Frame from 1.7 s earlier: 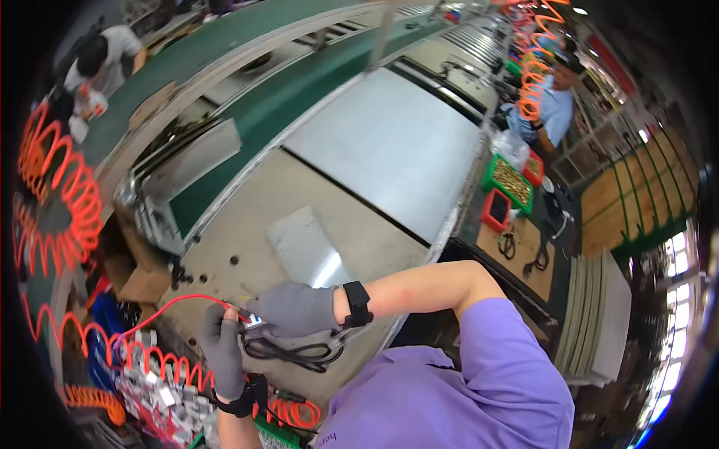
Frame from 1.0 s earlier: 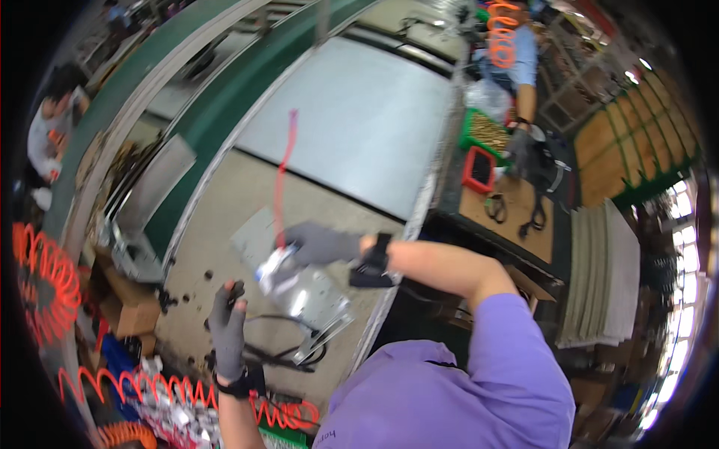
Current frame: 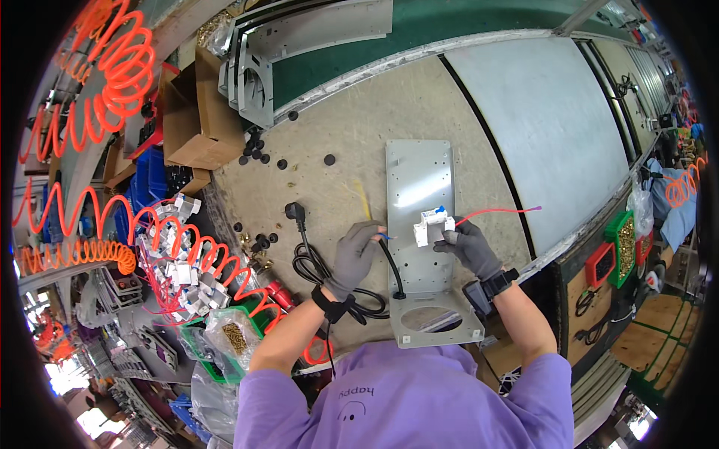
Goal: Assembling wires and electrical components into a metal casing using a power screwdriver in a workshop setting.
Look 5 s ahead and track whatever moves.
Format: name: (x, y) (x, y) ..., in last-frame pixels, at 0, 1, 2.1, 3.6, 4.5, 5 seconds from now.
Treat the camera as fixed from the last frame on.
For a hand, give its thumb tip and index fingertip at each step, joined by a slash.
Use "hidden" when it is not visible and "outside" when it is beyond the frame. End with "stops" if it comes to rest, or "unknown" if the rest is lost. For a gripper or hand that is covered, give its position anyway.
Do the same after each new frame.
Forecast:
black power cord: (326, 278) (319, 272) (319, 271) (324, 272) (357, 282) (336, 269)
red and silver power screwdriver: (280, 296) (280, 296) (280, 296) (280, 296) (280, 296) (337, 234)
orange coiled air hose: (202, 251) (202, 251) (202, 251) (202, 251) (202, 251) (220, 232)
left hand: (374, 235)/(377, 227) (395, 263)/(409, 253) (386, 235)/(388, 226) (411, 238)/(408, 223) (419, 229)/(414, 215) (413, 234)/(413, 221)
right hand: (446, 233)/(440, 222) (423, 259)/(422, 262) (436, 242)/(430, 221) (436, 236)/(425, 216) (291, 289)/(288, 294) (358, 248)/(326, 221)

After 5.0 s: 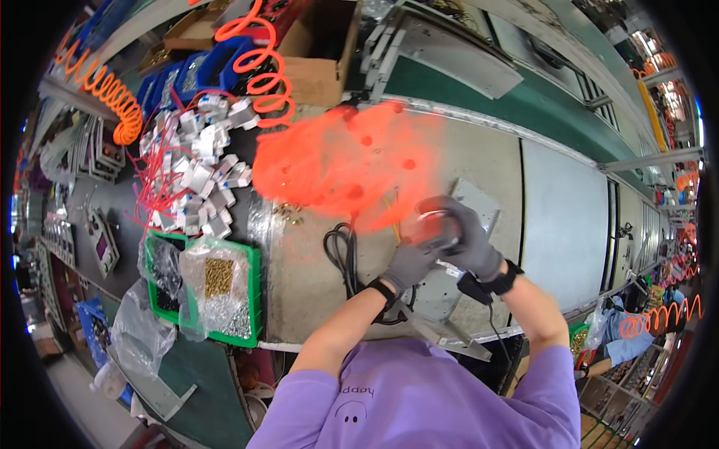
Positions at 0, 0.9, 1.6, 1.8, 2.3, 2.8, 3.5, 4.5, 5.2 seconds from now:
white circuit breaker with red wire: (449, 267) hidden (436, 262) (442, 260) (449, 263) (455, 266) stops
red and silver power screwdriver: (433, 229) (487, 282) (489, 275) (518, 271) (467, 372) (392, 393) (423, 408) (402, 397) (386, 392)
orange coiled air hose: (326, 163) (397, 200) (432, 158) (444, 175) (423, 297) (340, 311) (309, 325) (336, 318) (310, 288)
left hand: (431, 262)/(435, 251) (425, 268)/(431, 257) (427, 265)/(431, 253) (430, 265)/(437, 240) (408, 357)/(425, 323) (236, 298)/(236, 285) (206, 257)/(211, 263) (408, 348)/(412, 349) (403, 341)/(408, 343)
right hand: (428, 250)/(419, 214) (454, 273)/(457, 261) (452, 271)/(453, 263) (472, 275)/(473, 260) (463, 357)/(466, 330) (390, 391)/(385, 383) (420, 398)/(415, 392) (382, 407)/(401, 380) (363, 399)/(386, 374)

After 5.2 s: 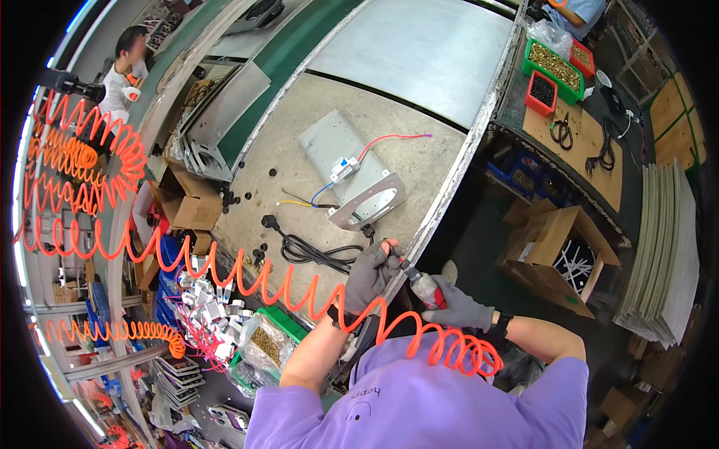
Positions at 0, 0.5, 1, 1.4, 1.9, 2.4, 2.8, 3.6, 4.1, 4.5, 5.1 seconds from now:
white circuit breaker with red wire: (345, 169) (345, 169) (345, 169) (345, 169) (345, 169) (345, 169) (345, 169) (345, 169) (345, 169) (345, 169) (366, 185)
red and silver power screwdriver: (429, 292) (424, 295) (416, 280) (454, 248) (476, 226) (479, 219) (462, 226) (481, 252) (433, 290) (459, 311) (438, 288)
orange coiled air hose: (270, 283) (265, 286) (267, 272) (285, 279) (285, 250) (281, 251) (287, 256) (271, 270) (272, 252) (270, 319) (311, 263)
left hand: (382, 246)/(393, 243) (383, 245)/(393, 245) (382, 225)/(392, 226) (423, 271)/(426, 282) (443, 301)/(449, 306) (472, 296)/(467, 303) (477, 309)/(469, 317) (359, 326)/(365, 328) (308, 215)/(304, 206) (237, 179)/(235, 175) (353, 184)/(348, 180)
right hand: (425, 317)/(428, 280) (418, 319)/(421, 284) (410, 303)/(413, 272) (449, 241)/(447, 232) (477, 215)/(474, 213) (464, 219)/(484, 208) (444, 238)/(476, 212) (471, 253)/(478, 239) (424, 300)/(424, 280) (453, 331)/(458, 300) (433, 307)/(437, 278)

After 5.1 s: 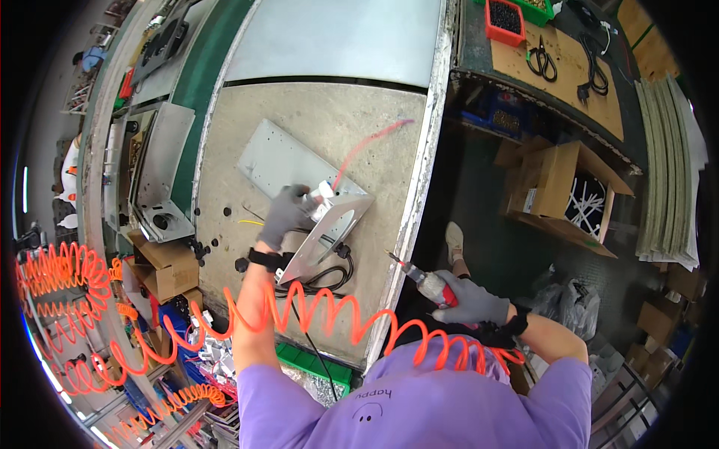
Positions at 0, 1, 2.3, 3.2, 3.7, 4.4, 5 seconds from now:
white circuit breaker with red wire: (321, 199) (335, 229) (338, 225) (336, 224) stops
red and silver power screwdriver: (438, 291) (408, 279) (394, 268) (397, 268) (401, 298) (401, 299) (398, 271)
orange coiled air hose: (292, 309) (281, 327) (273, 330) (276, 332) (278, 373) stops
left hand: (310, 196)/(304, 191) (321, 223)/(322, 235) (341, 242)/(337, 220) (320, 228)/(314, 213) (332, 271)/(338, 273) (345, 265)/(354, 265) (275, 259)/(282, 253)
right hand: (437, 316)/(435, 278) (409, 302)/(406, 268) (395, 293)/(395, 261) (402, 292)/(402, 261) (404, 322)/(400, 291) (406, 323)/(403, 290) (401, 293)/(401, 265)

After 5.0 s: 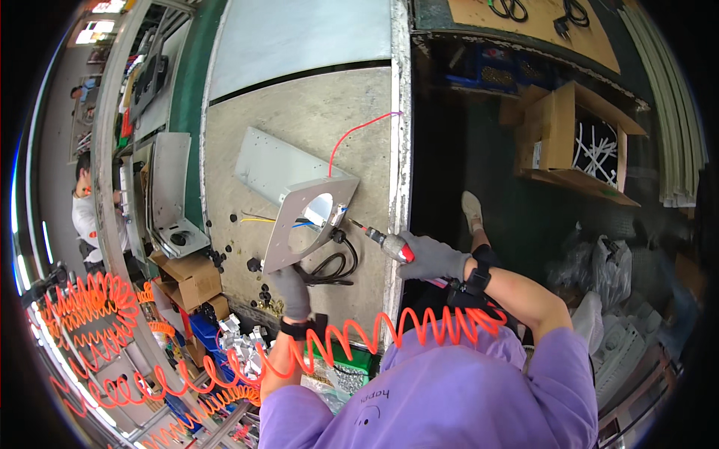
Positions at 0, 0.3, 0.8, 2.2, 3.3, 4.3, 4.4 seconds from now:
white circuit breaker with red wire: (319, 210) (318, 211) hidden (340, 205) stops
grey L-shaped metal casing: (297, 191) (295, 194) (295, 194) (317, 185) stops
red and silver power screwdriver: (398, 248) (388, 242) (388, 243) (460, 231) (460, 279) (443, 272) (437, 282)
orange coiled air hose: (286, 357) (283, 310) (283, 306) (394, 326) (263, 315) (496, 319) (491, 326)
left hand: (281, 254)/(287, 247) (292, 208)/(297, 203) (318, 206)/(320, 209) (306, 242)/(310, 240) (280, 326)/(277, 324) (366, 216)/(378, 217) (366, 245)/(382, 247)
right hand: (402, 271)/(402, 241) (393, 265)/(393, 233) (394, 266)/(395, 235) (448, 234)/(448, 223) (449, 285)/(447, 277) (451, 302)/(443, 266) (445, 313)/(436, 275)

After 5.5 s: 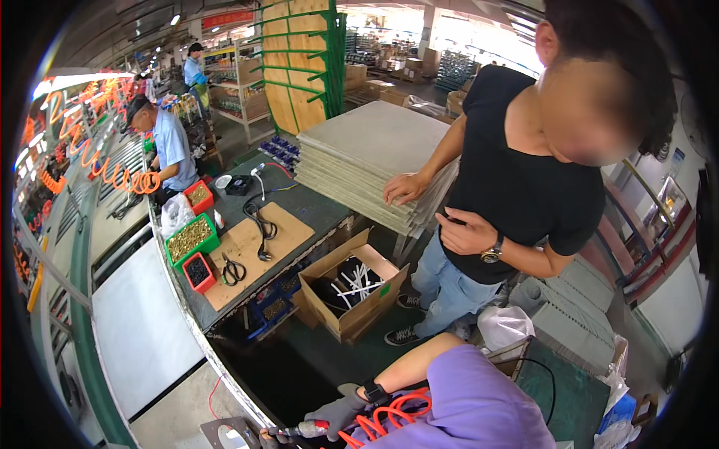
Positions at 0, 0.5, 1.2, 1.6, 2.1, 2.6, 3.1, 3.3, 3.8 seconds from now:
grey L-shaped metal casing: (225, 434) (225, 434) (225, 434) (225, 434) (225, 434) (225, 434) (221, 443) (224, 445) outside
red and silver power screwdriver: (313, 429) (314, 420) (312, 422) (310, 422) (301, 415) (291, 412) (287, 415) stops
orange coiled air hose: (382, 420) (383, 414) (379, 415) (376, 417) outside outside outside stops
left hand: (265, 437)/(273, 432) (265, 427)/(275, 420) (265, 429)/(275, 422) (264, 428)/(275, 421) outside/(273, 448) outside (233, 441)/(237, 435) (243, 442)/(246, 439) (241, 438)/(240, 434)
right hand: (334, 438)/(314, 427) (335, 432)/(313, 421) (332, 431)/(314, 422) (328, 433)/(308, 421) (317, 424)/(297, 413) (305, 420)/(290, 408) (301, 420)/(288, 410) (300, 419)/(286, 409) (295, 415)/(282, 408)

